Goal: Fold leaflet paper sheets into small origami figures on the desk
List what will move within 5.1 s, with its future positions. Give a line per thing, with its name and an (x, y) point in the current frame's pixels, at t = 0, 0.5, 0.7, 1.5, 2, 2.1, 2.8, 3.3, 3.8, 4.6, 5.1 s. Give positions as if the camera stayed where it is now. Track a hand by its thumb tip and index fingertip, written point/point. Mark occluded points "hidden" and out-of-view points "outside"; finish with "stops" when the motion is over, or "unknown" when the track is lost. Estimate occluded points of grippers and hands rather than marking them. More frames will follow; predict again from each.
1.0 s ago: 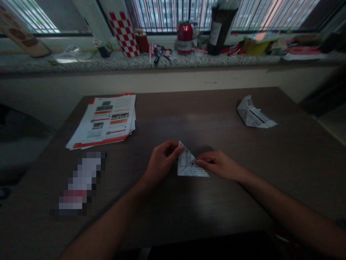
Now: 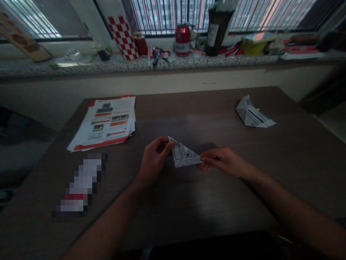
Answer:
leaflet sheet folded into an origami boat: (183, 155) (191, 167) (194, 166) (192, 157) (192, 158) (193, 158) (190, 157) stops
left hand: (175, 142)/(175, 144) (186, 151)/(185, 154) (187, 152)/(186, 149) (194, 161)/(191, 151) (196, 162)/(192, 145) (196, 162)/(192, 145) (182, 158)/(189, 145) (180, 162)/(192, 154) (185, 168)/(195, 158) (186, 180)/(196, 166) (187, 183)/(196, 171)
right hand: (201, 160)/(198, 166) (193, 164)/(192, 168) (194, 160)/(197, 167) (195, 156)/(190, 152) (193, 158)/(191, 150) (194, 158)/(191, 150) (201, 153)/(194, 148) (202, 155)/(193, 151) (198, 160)/(189, 150) (194, 161)/(185, 149) (195, 162)/(184, 149)

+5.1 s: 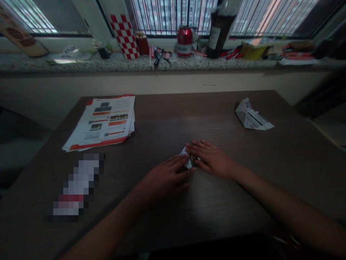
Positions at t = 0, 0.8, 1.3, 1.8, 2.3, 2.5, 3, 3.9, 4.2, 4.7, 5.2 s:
leaflet sheet folded into an origami boat: (189, 157) (188, 158) (190, 159) (191, 157) (191, 157) (190, 159) (192, 163) (187, 150) (186, 145) (186, 150) (187, 151)
left hand: (187, 185)/(196, 172) (186, 188)/(196, 174) (184, 169)/(191, 164) (184, 162)/(184, 153) (185, 157)/(182, 155) (186, 156)/(185, 156) (188, 157)/(187, 161) (169, 142)/(168, 145) (166, 141)/(163, 146) (165, 148)/(163, 152) (167, 152)/(176, 145)
right hand: (195, 163)/(184, 151) (195, 163)/(185, 150) (195, 164)/(185, 150) (194, 163)/(190, 143) (194, 162)/(191, 148) (194, 164)/(191, 151) (196, 157)/(194, 161) (206, 145)/(204, 145) (207, 141)/(208, 145) (206, 145)/(209, 149) (205, 148)/(197, 141)

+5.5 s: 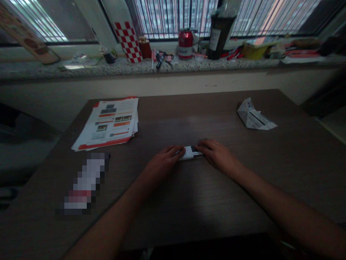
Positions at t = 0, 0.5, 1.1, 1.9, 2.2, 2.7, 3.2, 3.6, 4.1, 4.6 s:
leaflet sheet folded into an origami boat: (189, 152) (189, 150) (188, 148) (188, 149) (188, 149) (190, 150) (188, 149) (190, 148) (191, 149) (192, 143)
left hand: (174, 159)/(187, 151) (178, 159)/(189, 151) (187, 171)/(190, 150) (186, 177)/(191, 155) (186, 177)/(191, 156) (186, 176)/(191, 155) (185, 176)/(189, 155) (184, 171)/(190, 155) (186, 156)/(189, 149) (185, 151)/(187, 149)
right hand: (203, 153)/(194, 149) (200, 153)/(194, 146) (192, 169)/(187, 147) (196, 165)/(192, 146) (197, 165)/(192, 145) (201, 161)/(198, 140) (198, 172)/(191, 151) (202, 167)/(196, 148) (201, 158)/(194, 148) (201, 162)/(196, 157)

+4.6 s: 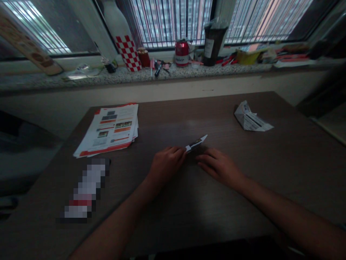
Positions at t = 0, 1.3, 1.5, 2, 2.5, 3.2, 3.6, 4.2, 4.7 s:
leaflet sheet folded into an origami boat: (191, 147) (199, 152) (199, 153) (200, 153) (201, 152) (199, 153) (198, 159) (196, 158) (194, 152)
left hand: (185, 154)/(186, 152) (191, 161)/(196, 150) (193, 165)/(198, 146) (193, 164)/(197, 147) (196, 165)/(197, 148) (192, 163)/(194, 147) (186, 166)/(190, 150) (185, 164)/(189, 162) (186, 160)/(189, 162)
right hand: (200, 165)/(196, 160) (199, 163)/(197, 149) (197, 163)/(195, 155) (200, 163)/(197, 154) (198, 161)/(200, 151) (198, 163)/(199, 155) (203, 169)/(201, 156) (205, 168)/(202, 162) (211, 169)/(201, 158)

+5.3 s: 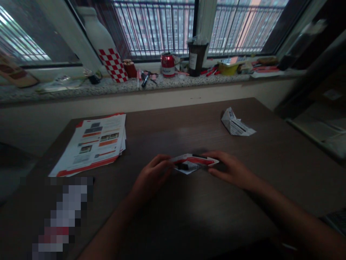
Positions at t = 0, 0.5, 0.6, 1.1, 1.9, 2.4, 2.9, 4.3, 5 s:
leaflet sheet folded into an origami boat: (191, 162) (189, 160) (188, 159) (188, 157) (183, 151) (190, 158) (189, 161) (195, 157) (212, 138)
finished white printed paper boat: (236, 126) (236, 126) (236, 125) (226, 128) (199, 158) (186, 145) (186, 145) (186, 145) (194, 153)
left hand: (170, 169)/(174, 168) (170, 167)/(173, 165) (170, 167)/(173, 166) (168, 166)/(171, 164) (160, 163)/(162, 161) (164, 166)/(167, 163) (170, 168)/(170, 162) (171, 162)/(167, 153) (179, 147)/(179, 131)
right hand: (210, 171)/(203, 158) (245, 131)/(254, 122) (244, 131)/(250, 125) (234, 135)/(236, 131) (210, 160)/(206, 157) (213, 159)/(213, 139) (211, 166)/(207, 159) (218, 163)/(216, 157) (230, 145)/(232, 141)

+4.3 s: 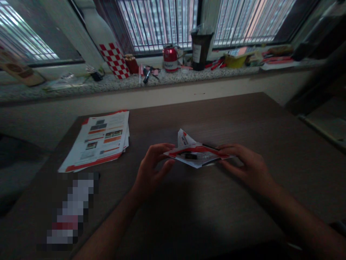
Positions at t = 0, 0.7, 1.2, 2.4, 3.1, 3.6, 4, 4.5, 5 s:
leaflet sheet folded into an origami boat: (197, 155) (216, 136) (204, 137) (191, 157) (191, 161) (194, 158) (212, 137) (241, 113) (242, 111)
finished white printed paper boat: (190, 143) (197, 151) (197, 154) (191, 168) (192, 171) (194, 169) (211, 145) (239, 117) (240, 116)
left hand: (172, 160)/(169, 151) (181, 144)/(181, 128) (180, 152)/(176, 140) (172, 166)/(173, 155) (169, 161)/(172, 156) (173, 155)/(174, 151) (191, 137)/(188, 129) (184, 151)/(187, 145) (172, 163)/(175, 158)
right hand: (222, 162)/(219, 156) (235, 143)/(237, 139) (222, 142)/(224, 138) (214, 167)/(206, 149) (214, 168)/(206, 153) (213, 168)/(207, 151) (228, 151)/(228, 136) (247, 122)/(252, 114) (248, 119)/(256, 113)

